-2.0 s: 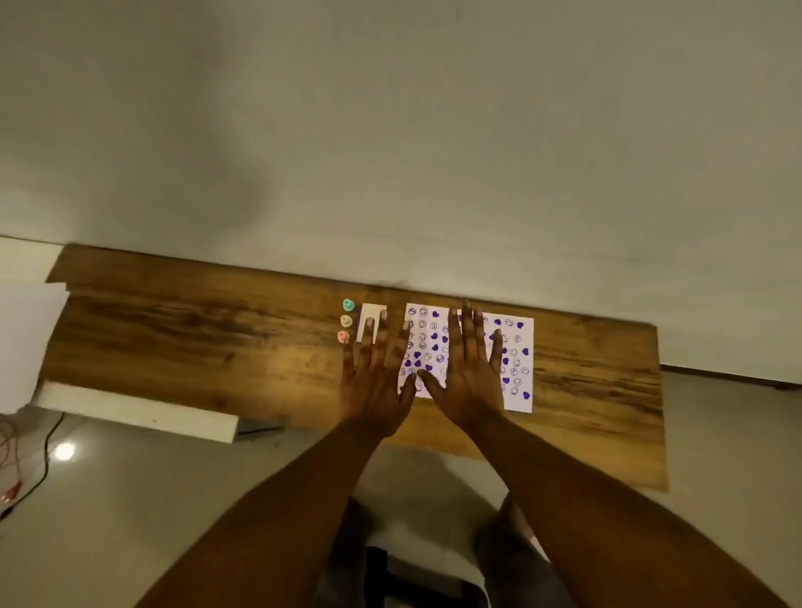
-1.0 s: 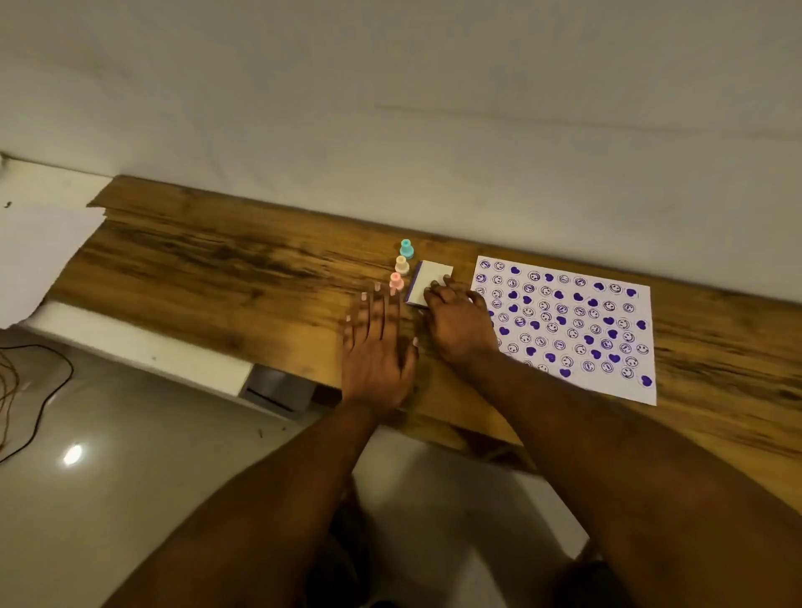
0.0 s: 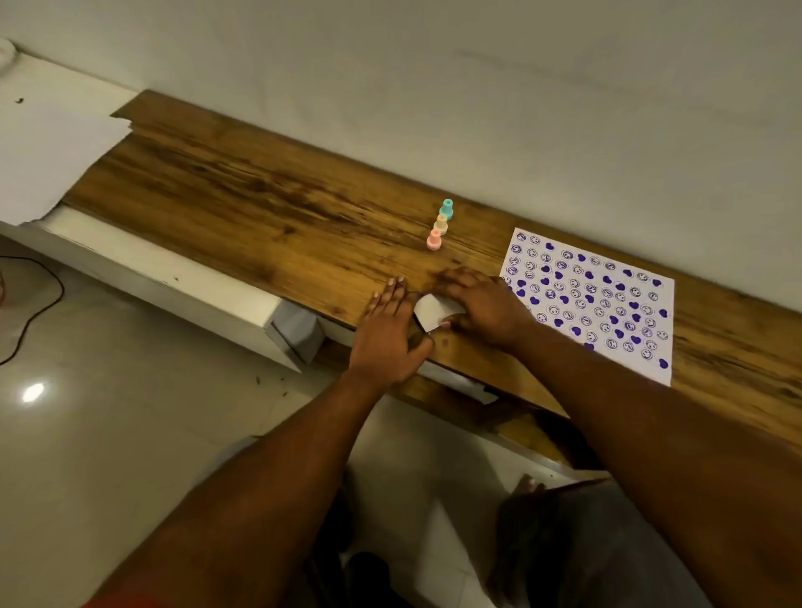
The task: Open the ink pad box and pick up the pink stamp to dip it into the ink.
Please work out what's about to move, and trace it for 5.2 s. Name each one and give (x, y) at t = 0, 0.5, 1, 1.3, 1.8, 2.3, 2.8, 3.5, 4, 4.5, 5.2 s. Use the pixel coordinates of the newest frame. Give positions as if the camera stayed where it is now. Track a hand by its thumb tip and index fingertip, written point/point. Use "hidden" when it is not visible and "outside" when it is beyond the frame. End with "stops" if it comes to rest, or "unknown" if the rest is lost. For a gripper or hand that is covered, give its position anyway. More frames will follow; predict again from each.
purple ink pad with white lid: (436, 311) (437, 314) (438, 305) (433, 295) stops
pink stamp: (434, 239) (434, 239) (434, 239) (434, 239) (434, 239) (434, 239) (413, 245) (428, 280) (452, 269) (454, 296) (447, 305)
pink stamp cap: hidden hidden hidden hidden hidden hidden (406, 249) (420, 285) (388, 279) (390, 286) hidden
left hand: (432, 332)/(412, 287) (434, 335)/(401, 276) (428, 336)/(401, 274) (428, 337)/(393, 262) (431, 332)/(394, 265) (432, 329)/(391, 257) (417, 291)/(383, 245) (420, 294)/(421, 274) (390, 286)/(386, 264) (409, 284)/(395, 261) (441, 324)/(435, 286)
right hand: (441, 320)/(431, 285) (446, 323)/(435, 286) (441, 281)/(436, 283) (430, 269)/(431, 264) (432, 270)/(430, 249) (444, 238)/(443, 223) (407, 243)/(416, 243) (428, 278)/(426, 277) (445, 270)/(447, 262) (452, 297)/(452, 287) (443, 306)/(442, 296)

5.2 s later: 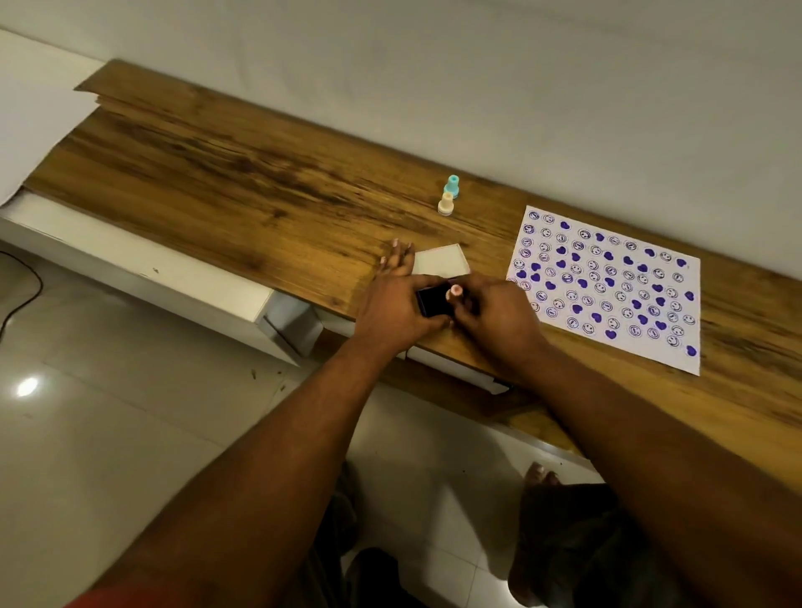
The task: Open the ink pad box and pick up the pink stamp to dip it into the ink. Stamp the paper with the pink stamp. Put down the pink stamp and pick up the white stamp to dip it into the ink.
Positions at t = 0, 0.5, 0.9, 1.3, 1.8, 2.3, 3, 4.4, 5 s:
purple ink pad with white lid: (441, 280) (440, 282) (464, 285) (440, 294) stops
pink stamp: (455, 293) (456, 291) (580, 292) (664, 335) (653, 338) (706, 301) (645, 338) (682, 296) (494, 258)
left hand: (449, 315)/(441, 273) (458, 318)/(440, 276) (492, 316)/(472, 259) (619, 358)/(611, 304) (621, 336)/(623, 299) (619, 336)/(618, 302) (616, 333)/(618, 302) (615, 330)/(621, 297) (439, 264)/(431, 240)
right hand: (452, 296)/(449, 284) (455, 293)/(453, 285) (567, 291)/(570, 283) (653, 337)/(658, 332) (645, 339)/(646, 334) (696, 301)/(697, 290) (636, 338)/(642, 338) (671, 295)/(668, 296) (488, 256)/(490, 250)

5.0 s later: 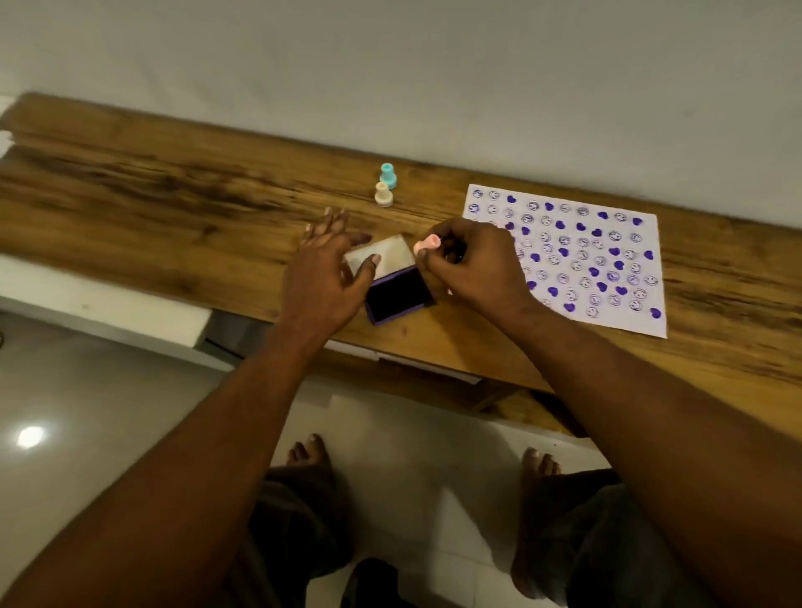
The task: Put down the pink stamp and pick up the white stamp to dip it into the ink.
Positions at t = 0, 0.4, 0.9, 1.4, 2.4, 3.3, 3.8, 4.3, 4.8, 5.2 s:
pink stamp: (427, 244) (337, 266) (339, 269) (338, 269) (325, 261) stops
white stamp: (383, 193) (383, 193) (383, 193) (383, 193) (385, 202) (343, 254) (346, 262) (370, 254) (408, 271) (401, 201)
white stamp cap: hidden hidden hidden hidden hidden (335, 259) (315, 296) (322, 294) hidden hidden
left hand: (375, 258)/(366, 235) (335, 292)/(323, 262) (336, 285)/(330, 261) (336, 284)/(330, 259) (330, 275)/(303, 236) (342, 266)/(330, 247) (319, 305)/(310, 284) (329, 302)/(316, 275) (395, 310)/(370, 260) (406, 308)/(385, 268)
right hand: (422, 244)/(427, 237) (337, 269)/(334, 257) (337, 269)/(333, 256) (332, 266)/(335, 254) (377, 204)/(378, 192) (332, 248)/(338, 246) (336, 269)/(332, 253) (359, 258)/(358, 244) (405, 278)/(402, 266) (396, 203)/(397, 189)

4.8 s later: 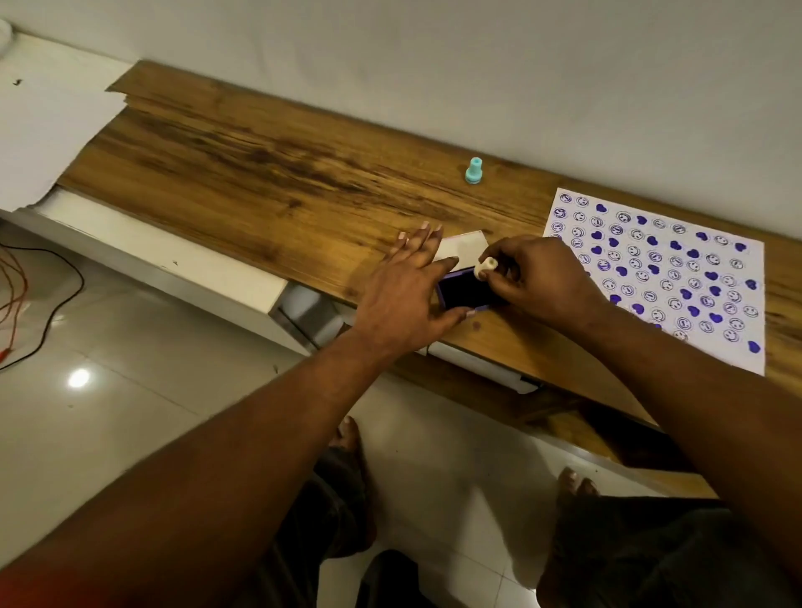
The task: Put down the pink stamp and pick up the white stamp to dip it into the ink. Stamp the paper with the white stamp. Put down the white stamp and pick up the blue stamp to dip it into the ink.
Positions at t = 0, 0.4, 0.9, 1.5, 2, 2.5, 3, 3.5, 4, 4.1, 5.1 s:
purple ink pad with white lid: (465, 273) (472, 272) (466, 269) (491, 273) (462, 276) stops
white stamp: (485, 267) (504, 193) (482, 282) (625, 257) (744, 339) (735, 340) (718, 334) (720, 337) outside outside (675, 232)
left hand: (473, 303)/(451, 250) (482, 303)/(462, 261) (484, 304)/(466, 261) (524, 305)/(498, 243) (694, 340)/(694, 290) (696, 336)/(699, 301) (691, 335)/(697, 301) (694, 335)/(700, 301) (695, 335)/(702, 301) (696, 334)/(703, 301) (558, 265)/(556, 233)
right hand: (486, 273)/(482, 260) (504, 193)/(505, 180) (486, 281)/(485, 272) (616, 256)/(614, 249) (736, 344)/(736, 333) (730, 346)/(730, 332) (711, 344)/(715, 333) (703, 339)/(715, 329) outside outside (665, 233)/(666, 228)

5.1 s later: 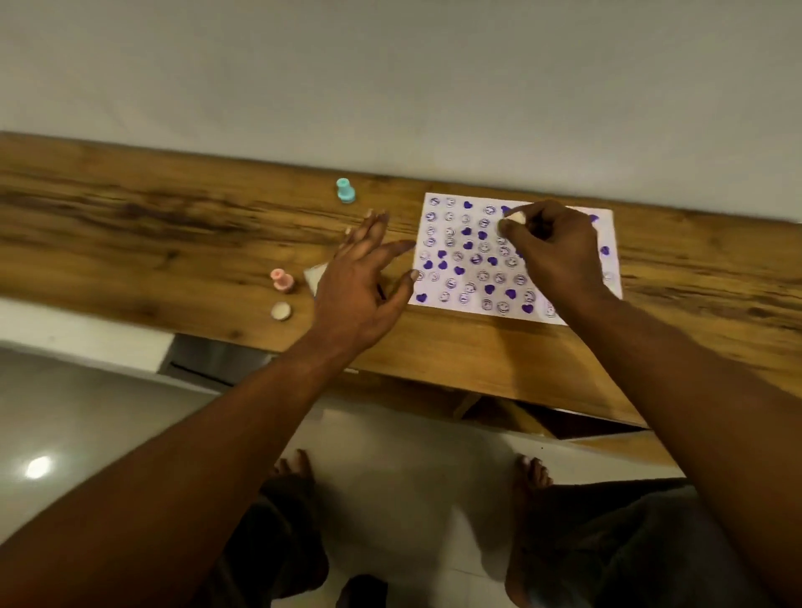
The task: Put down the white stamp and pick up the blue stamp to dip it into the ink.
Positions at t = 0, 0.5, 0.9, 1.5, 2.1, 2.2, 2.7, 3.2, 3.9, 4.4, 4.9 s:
white stamp: (513, 221) (291, 280) (275, 301) (277, 304) (269, 294) (270, 291) stops
blue stamp: (345, 191) (345, 191) (345, 191) (345, 191) (345, 191) (345, 191) (339, 206) (339, 288) (336, 293) (336, 283) (351, 282)
blue stamp cap: hidden hidden hidden hidden hidden hidden (327, 215) (318, 300) (322, 301) (288, 318) (285, 312)
left hand: (413, 271)/(409, 241) (267, 304)/(255, 294) (276, 315)/(268, 295) (278, 315)/(269, 304) (269, 303)/(256, 288) (269, 299)/(258, 284) (267, 299)/(257, 278) (325, 311)/(314, 272) (331, 310)/(322, 286) (296, 323)/(286, 302) (293, 311)/(276, 285)
right hand: (504, 223)/(508, 218) (289, 286)/(285, 272) (271, 300)/(267, 282) (269, 305)/(271, 294) (334, 220)/(336, 190) (343, 216)/(341, 169) (327, 209)/(332, 186) (327, 294)/(333, 277) (333, 295)/(323, 284) (328, 289)/(328, 271) (340, 286)/(341, 271)

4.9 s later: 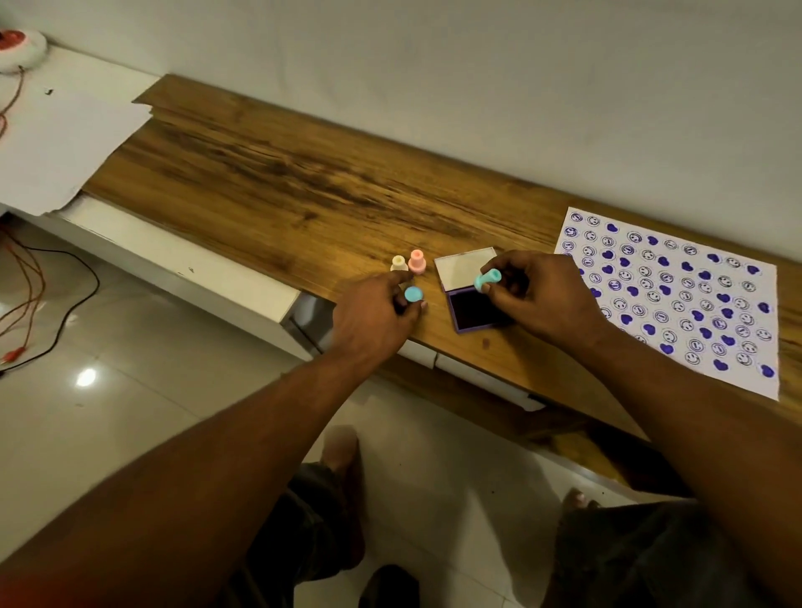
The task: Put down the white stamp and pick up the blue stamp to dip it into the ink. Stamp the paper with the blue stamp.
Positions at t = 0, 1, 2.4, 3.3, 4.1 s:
blue stamp: (487, 280) (489, 306) outside (798, 368) (776, 375)
left hand: (423, 295)/(408, 267) (480, 312)/(466, 277) (699, 366)/(683, 310) (738, 375)/(735, 331) (736, 376)/(733, 332)
right hand: (484, 282)/(484, 267) (487, 296)/(487, 283) (783, 338)/(788, 330) (777, 371)/(777, 354) (756, 378)/(762, 367)

